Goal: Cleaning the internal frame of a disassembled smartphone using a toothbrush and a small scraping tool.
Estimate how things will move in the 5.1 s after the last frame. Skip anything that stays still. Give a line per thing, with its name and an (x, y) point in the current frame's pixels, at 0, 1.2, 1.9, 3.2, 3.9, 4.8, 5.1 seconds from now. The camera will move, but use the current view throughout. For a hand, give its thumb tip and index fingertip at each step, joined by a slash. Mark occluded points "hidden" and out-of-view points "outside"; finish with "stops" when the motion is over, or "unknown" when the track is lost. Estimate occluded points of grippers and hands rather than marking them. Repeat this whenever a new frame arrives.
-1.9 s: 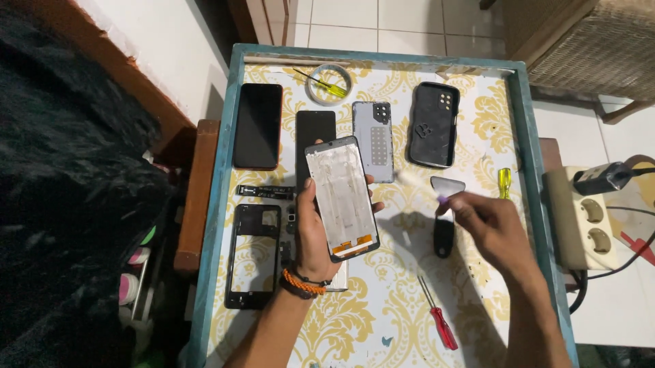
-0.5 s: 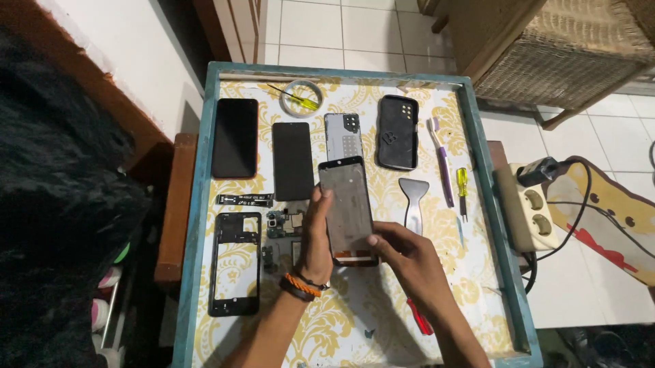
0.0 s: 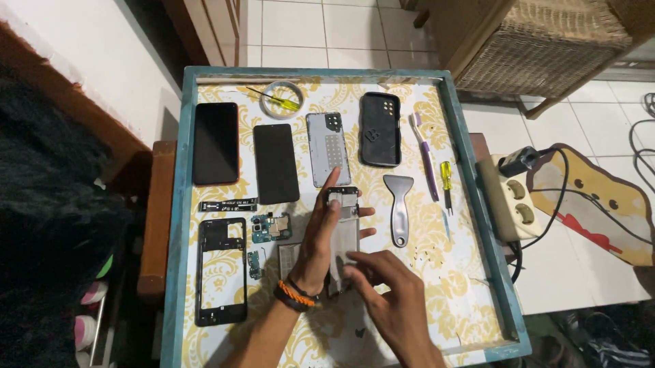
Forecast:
silver phone midframe: (344, 239) (335, 239) (355, 245) (361, 236) (351, 217) (340, 237) (347, 229)
red-handled screwdriver: hidden (498, 200) (440, 207) (426, 200) (423, 199) (378, 219) (390, 212)
left hand: (335, 204)/(339, 170) (307, 190)/(339, 174) (329, 207)/(373, 197) (339, 216)/(379, 212) (351, 201)/(352, 192) (329, 190)/(336, 190) (338, 194)/(344, 190)
right hand: (349, 271)/(349, 257) (503, 215)/(496, 198) (426, 199)/(435, 200) (412, 191)/(418, 201) (411, 194)/(412, 200) (363, 228)/(364, 228) (368, 218)/(371, 218)

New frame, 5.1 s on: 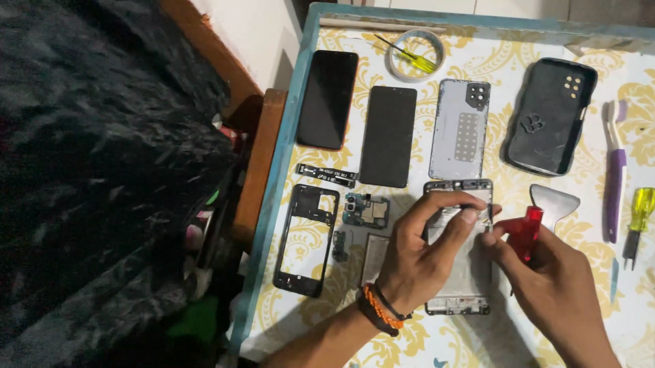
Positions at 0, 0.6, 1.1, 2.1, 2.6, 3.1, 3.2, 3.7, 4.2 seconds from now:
silver phone midframe: (461, 250) (530, 219) (534, 219) (523, 222) stops
red-handled screwdriver: (527, 240) (601, 229) (605, 231) stops
small teal charging board: (339, 245) (339, 245) (339, 245) (339, 245) (339, 246) (304, 257) (294, 256) hidden hidden
tiny black phone component: hidden (295, 261) (305, 276) (317, 239) stops
left hand: (469, 213)/(479, 207) (294, 270)/(294, 263) (300, 281)/(307, 271) (315, 244)/(317, 226) (340, 269)/(340, 233) (312, 277)/(310, 246) (298, 274)/(300, 246) (335, 253)/(339, 215) (355, 226)/(352, 200)
right hand: (491, 238)/(493, 239) (573, 220)/(572, 223) (576, 219)/(578, 220) (558, 216)/(562, 224) (554, 218)/(561, 225) stops

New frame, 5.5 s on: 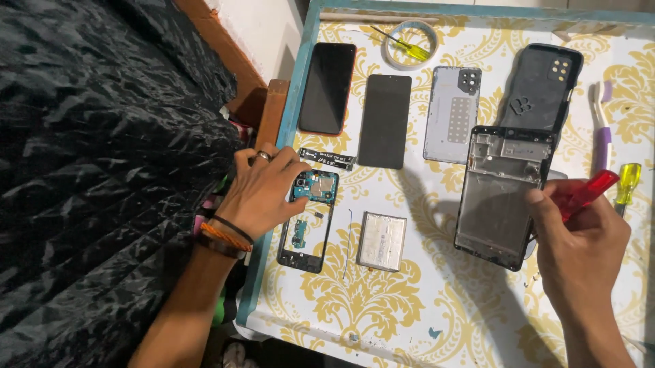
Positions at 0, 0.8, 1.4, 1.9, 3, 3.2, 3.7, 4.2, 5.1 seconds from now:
silver phone midframe: (505, 197) (501, 188) (500, 185) (503, 187) (501, 189) (500, 189) (485, 194) (444, 183) (427, 172)
red-handled screwdriver: (579, 199) (558, 189) (567, 192) (579, 195) (579, 196) (580, 200) (576, 191) (645, 161) (608, 189)
silver phone battery: (382, 241) (382, 241) (384, 239) (377, 214) (372, 198) stops
thin antenna cable: (348, 243) (348, 243) (348, 243) (348, 243) (341, 255) hidden hidden hidden hidden
left hand: (304, 200)/(306, 173) (447, 172)/(465, 160) (366, 263)/(392, 220) (349, 242)/(362, 195) (335, 268)/(327, 279) (373, 252)/(361, 225) (423, 209)/(428, 189) (418, 168)/(423, 160) (395, 145)/(454, 141)
right hand: (534, 191)/(542, 197) (535, 185)/(536, 192) (532, 183)/(535, 190) (535, 186)/(538, 193) (532, 188)/(536, 193) (533, 188)/(536, 193) (523, 190)/(524, 193) (623, 174)/(570, 168) (592, 202)/(610, 204)

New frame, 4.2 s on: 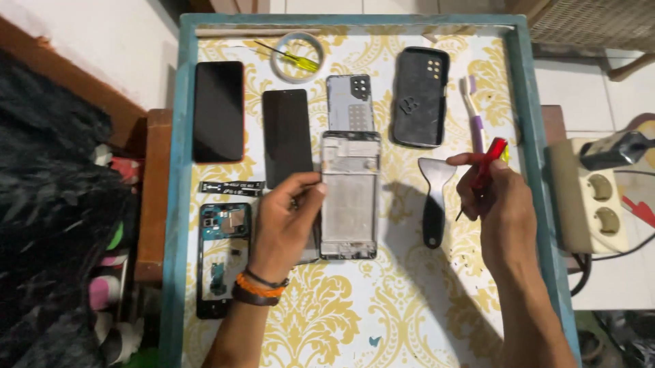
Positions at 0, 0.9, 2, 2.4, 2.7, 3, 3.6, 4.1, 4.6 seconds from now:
silver phone midframe: (349, 195) (324, 194) (332, 209) (334, 211) (329, 209) (331, 211) (342, 215) (329, 210) (331, 211)
purple and white toothbrush: (476, 128) (476, 128) (495, 130) (385, 184) (422, 168) (439, 160) (382, 189) (422, 167) (472, 186)
red-handled screwdriver: (485, 172) (473, 189) (442, 208) stops
left hand: (321, 186)/(326, 176) (285, 173)/(344, 157) (298, 185)/(338, 150) (296, 182)/(330, 146) (292, 181)/(328, 145) (296, 183)/(334, 152) (312, 187)/(340, 157) (292, 185)/(320, 147) (294, 184)/(340, 159)
right hand: (489, 163)/(451, 162) (475, 188)/(489, 186) (491, 160)/(494, 147) (396, 195)/(394, 180) (424, 184)/(420, 168) (438, 176)/(438, 163) (395, 195)/(393, 186) (424, 181)/(422, 167) (473, 165)/(470, 131)

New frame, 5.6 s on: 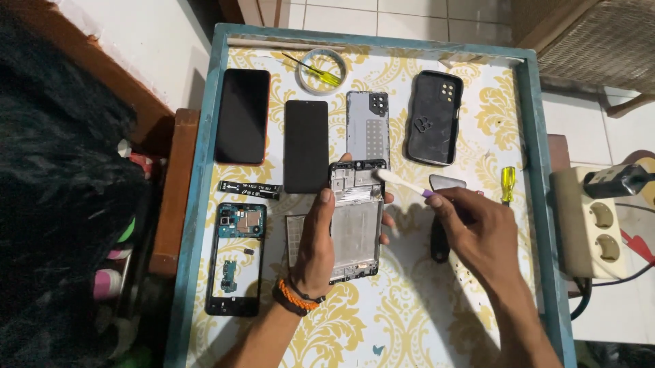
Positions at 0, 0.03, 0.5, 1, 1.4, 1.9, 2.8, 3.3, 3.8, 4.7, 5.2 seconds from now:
silver phone midframe: (355, 221) (354, 221) (358, 225) (360, 227) (366, 230) (366, 229) (379, 233) (373, 232) (368, 232) (363, 229) (352, 223)
purple and white toothbrush: (428, 193) (432, 192) (410, 203) (446, 190) (425, 199) (447, 194) (434, 198) (434, 200) (430, 203) (508, 170) (500, 159)
left hand: (326, 193)/(351, 158) (325, 193)/(351, 159) (331, 194)/(357, 164) (334, 197)/(360, 163) (341, 200)/(371, 171) (347, 203)/(371, 168) (361, 204)/(384, 172) (350, 205)/(378, 170) (342, 203)/(369, 169) (336, 199)/(361, 164) (330, 196)/(350, 166)
right hand: (429, 201)/(428, 203) (433, 197)/(433, 200) (421, 206)/(419, 201) (442, 196)/(443, 192) (430, 203)/(427, 199) (442, 198)/(439, 197) (431, 198)/(431, 200) (432, 203)/(428, 205) (431, 206)/(429, 208) (513, 180)/(500, 171) (512, 176)/(515, 168)

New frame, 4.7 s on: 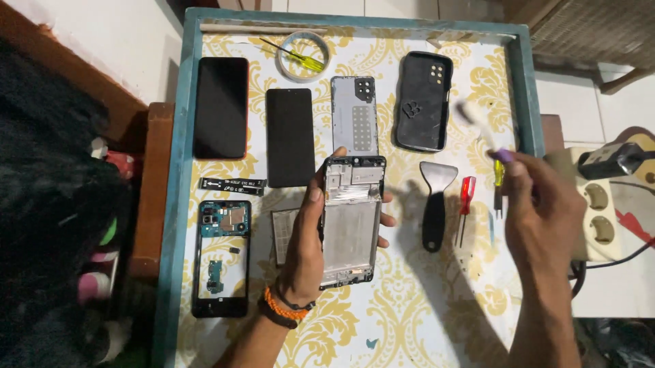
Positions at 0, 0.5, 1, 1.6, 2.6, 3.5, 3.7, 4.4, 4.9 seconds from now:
silver phone midframe: (351, 222) (340, 216) (337, 206) (372, 250) (374, 239) stops
purple and white toothbrush: (501, 153) (493, 141) (469, 139) stops
red-handled screwdriver: (466, 205) (466, 205) (466, 205) (477, 191) (488, 188) (512, 157) (464, 174) (406, 212) (392, 208)
left hand: (318, 193)/(346, 153) (314, 190)/(334, 156) (313, 181)/(316, 148) (414, 266)/(369, 193) (381, 282)/(380, 212) (359, 259)/(377, 212) (370, 264)/(375, 210) stops
right hand: (507, 164)/(493, 154) (506, 159)/(509, 150) (482, 166)/(497, 166) (472, 197)/(475, 197) (490, 175)/(503, 172) (519, 172)/(512, 149) (476, 189)/(455, 197) (426, 234)/(409, 231) (415, 229)/(400, 224)

